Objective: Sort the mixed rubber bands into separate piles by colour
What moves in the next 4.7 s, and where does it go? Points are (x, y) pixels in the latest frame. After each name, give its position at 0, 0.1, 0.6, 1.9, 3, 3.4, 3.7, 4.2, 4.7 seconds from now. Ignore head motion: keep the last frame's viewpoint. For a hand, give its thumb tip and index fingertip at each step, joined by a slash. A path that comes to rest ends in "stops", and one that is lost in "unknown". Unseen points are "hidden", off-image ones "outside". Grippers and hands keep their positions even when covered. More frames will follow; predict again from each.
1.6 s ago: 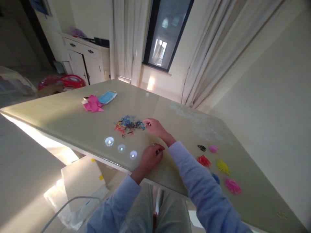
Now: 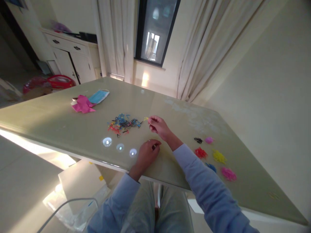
yellow rubber band: (145, 119) (152, 120) (163, 126) (202, 144) (223, 155) hidden hidden hidden hidden
left hand: (157, 146)/(161, 144) (157, 146)/(161, 144) (157, 144)/(159, 143) (159, 146)/(158, 145) (157, 147)/(156, 146) (157, 145)/(157, 145) (153, 144)/(155, 143) (113, 131)/(117, 128) (111, 130)/(114, 131)
right hand: (147, 120)/(150, 121) (154, 122)/(155, 124) (163, 127)/(164, 129) (204, 147)/(202, 150) (226, 155)/(222, 156) (181, 156)/(180, 163) (181, 157)/(179, 162) (180, 160)/(177, 162) (181, 159)/(178, 162)

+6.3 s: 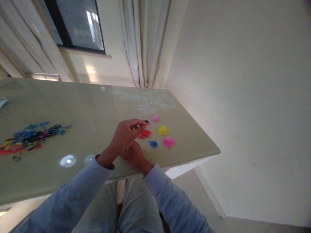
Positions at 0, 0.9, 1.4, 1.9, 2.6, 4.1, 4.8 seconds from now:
left hand: (146, 127)/(146, 125) (126, 135)/(128, 134) (98, 148)/(103, 147) (98, 148)/(103, 148) (98, 150)/(104, 150) (93, 148)/(99, 145) (95, 149)/(100, 148)
right hand: (117, 149)/(119, 153) (119, 146)/(118, 152) (112, 138)/(114, 145) (72, 132)/(73, 132) (68, 128)/(69, 130) (47, 140)/(48, 143) (55, 136)/(57, 140)

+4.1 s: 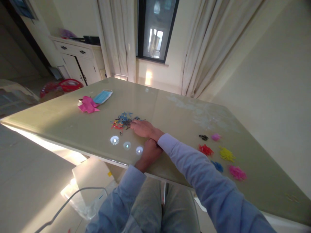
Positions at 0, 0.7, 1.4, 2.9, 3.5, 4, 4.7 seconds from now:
left hand: (161, 145)/(164, 145) (162, 147)/(164, 148) (164, 144)/(166, 143) (161, 140)/(160, 138) (131, 127)/(129, 128) (132, 127)/(133, 130) (189, 146)/(186, 150)
right hand: (134, 127)/(132, 129) (138, 126)/(137, 129) (201, 143)/(200, 146) (178, 155)/(176, 155) stops

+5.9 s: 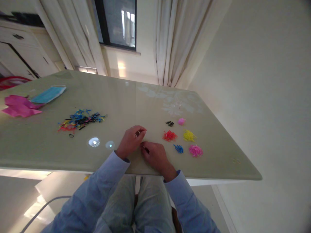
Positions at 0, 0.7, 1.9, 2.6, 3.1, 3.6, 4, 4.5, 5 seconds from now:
red rubber band: hidden hidden hidden (73, 112) (146, 136) (173, 144) (172, 133) hidden hidden
left hand: (145, 131)/(146, 132) (114, 136)/(115, 138) (105, 136)/(105, 128) (111, 144)/(113, 139) (113, 138)/(111, 138) (113, 138)/(111, 137) (113, 138)/(111, 137) (113, 138)/(111, 137) (105, 131)/(105, 131)
right hand: (141, 147)/(140, 148) (113, 121)/(111, 128) (68, 129)/(65, 132) (72, 113)/(75, 113) (146, 136)/(150, 135) (176, 144)/(179, 142) (173, 134)/(173, 132) (148, 144)/(146, 143) (139, 147)/(138, 149)

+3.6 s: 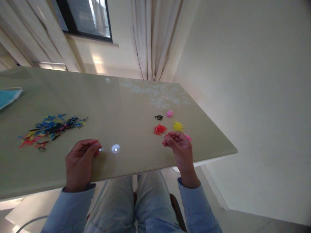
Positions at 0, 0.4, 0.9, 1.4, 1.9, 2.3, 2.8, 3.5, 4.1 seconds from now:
red rubber band: (165, 137) (163, 126) hidden hidden hidden hidden hidden hidden hidden
red rubber band: hidden hidden hidden hidden hidden hidden (56, 138) (158, 124) (158, 126)
left hand: (99, 142)/(96, 141) (99, 142)/(96, 141) (99, 142)/(96, 142) (88, 137)/(88, 137) (17, 146)/(25, 144) (11, 145)/(19, 146) (53, 141)/(59, 144) (156, 127)/(155, 125) (155, 126)/(157, 126)
right hand: (167, 137)/(170, 134) (163, 127)/(163, 125) (140, 141)/(137, 140) (131, 147)/(130, 149) stops

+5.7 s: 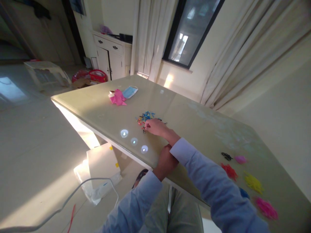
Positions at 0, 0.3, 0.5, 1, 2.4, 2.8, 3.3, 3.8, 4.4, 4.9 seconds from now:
red rubber band: hidden hidden hidden hidden (246, 170) (233, 169) hidden hidden hidden hidden
right hand: (147, 128)/(146, 129) (148, 126)/(147, 129) (148, 124)/(147, 127) (149, 124)/(148, 126) (252, 175)/(247, 173) (237, 171)/(230, 168) (216, 173)/(210, 170) (209, 174)/(203, 173) (210, 177)/(203, 174) (210, 177)/(203, 174)

